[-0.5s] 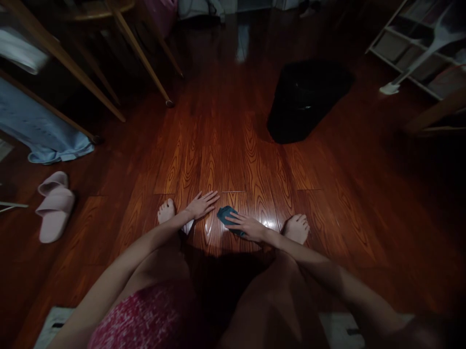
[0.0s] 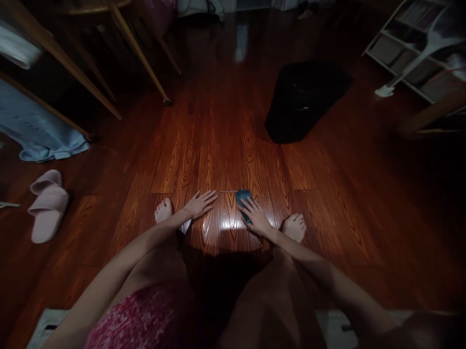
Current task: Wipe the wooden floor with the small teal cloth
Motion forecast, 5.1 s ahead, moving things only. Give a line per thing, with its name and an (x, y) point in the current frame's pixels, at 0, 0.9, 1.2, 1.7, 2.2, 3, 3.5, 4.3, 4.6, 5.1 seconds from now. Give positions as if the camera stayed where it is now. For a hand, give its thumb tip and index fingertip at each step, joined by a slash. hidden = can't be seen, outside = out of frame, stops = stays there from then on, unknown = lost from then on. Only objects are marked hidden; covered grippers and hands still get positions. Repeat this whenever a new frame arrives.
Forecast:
small teal cloth: (244, 204) (231, 207) (244, 203) (255, 196) (250, 196) (240, 208) (250, 201) (234, 206) (254, 196) (258, 194)
right hand: (245, 221)/(237, 206) (240, 223)/(227, 209) (247, 221)/(237, 205) (249, 211)/(245, 195) (248, 213)/(241, 195) (245, 223)/(234, 210) (249, 216)/(242, 201) (239, 220)/(229, 209) (248, 209)/(245, 195) (251, 206)/(248, 192)

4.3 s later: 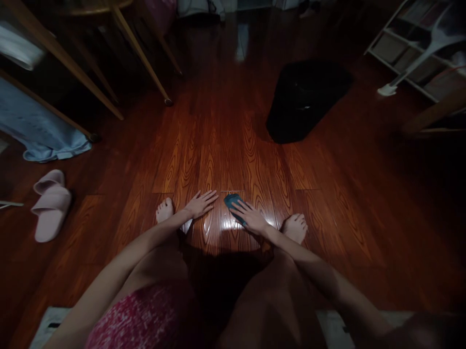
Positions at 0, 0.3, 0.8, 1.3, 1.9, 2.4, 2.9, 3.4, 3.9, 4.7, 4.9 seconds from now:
small teal cloth: (234, 206) (255, 196) (258, 194) (257, 195) (256, 199) (257, 191) (271, 177) (226, 198) (225, 206) (229, 203) (230, 203)
right hand: (239, 220)/(230, 209) (249, 209)/(245, 195) (252, 206)/(249, 192) (250, 206)/(247, 194) (251, 211)/(246, 199) (256, 203)/(251, 189) (260, 183)/(267, 174) (226, 214)/(220, 200) (222, 220)/(218, 203) (225, 217)/(222, 201) (224, 217)/(222, 201)

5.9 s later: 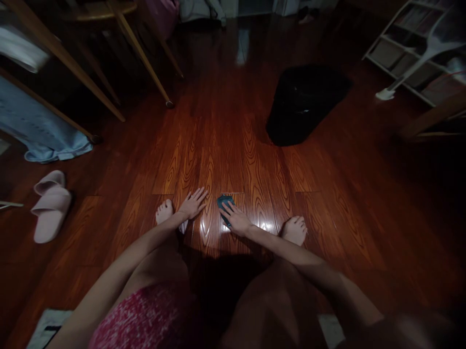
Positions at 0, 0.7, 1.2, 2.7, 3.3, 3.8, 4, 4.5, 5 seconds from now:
small teal cloth: (226, 208) (231, 207) (228, 210) (229, 208) (243, 200) (245, 200) (238, 211) (235, 211) (230, 212)
right hand: (223, 221)/(219, 208) (227, 218)/(223, 206) (226, 223)/(221, 210) (230, 224)/(224, 207) (237, 217)/(235, 200) (240, 214)/(237, 198) (235, 227)/(231, 209) (233, 227)/(228, 210) (233, 228)/(224, 213)

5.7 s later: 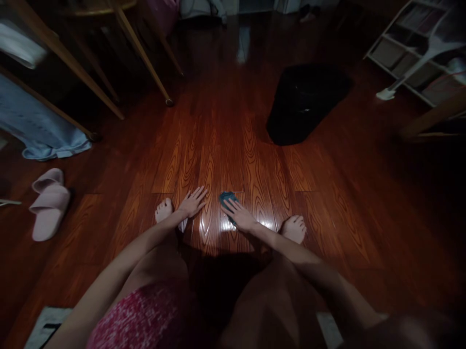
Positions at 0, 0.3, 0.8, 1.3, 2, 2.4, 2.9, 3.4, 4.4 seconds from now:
small teal cloth: (229, 205) (235, 205) (239, 204) (240, 204) (224, 212) (246, 200) (247, 199) (246, 199) (241, 200)
right hand: (232, 220)/(221, 206) (231, 222)/(226, 205) (231, 220)/(228, 204) (234, 219)/(229, 203) (230, 229)/(217, 216) (238, 215)/(236, 200) (239, 212)/(237, 197) (239, 214)/(236, 197) (237, 217)/(232, 199)

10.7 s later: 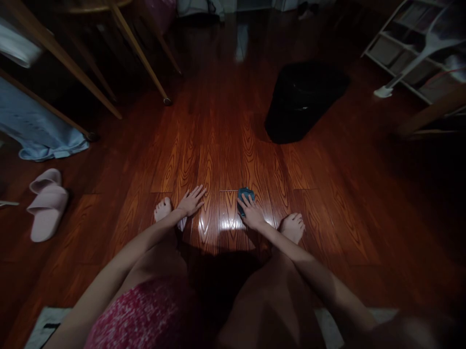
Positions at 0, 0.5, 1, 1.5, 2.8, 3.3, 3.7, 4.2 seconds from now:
small teal cloth: (245, 201) (244, 199) (248, 197) (247, 198) (237, 205) (240, 204) (245, 202) (241, 204)
right hand: (241, 215)/(237, 200) (240, 216)/(234, 198) (242, 214)/(238, 195) (241, 213)/(238, 196) (234, 217)/(229, 205) stops

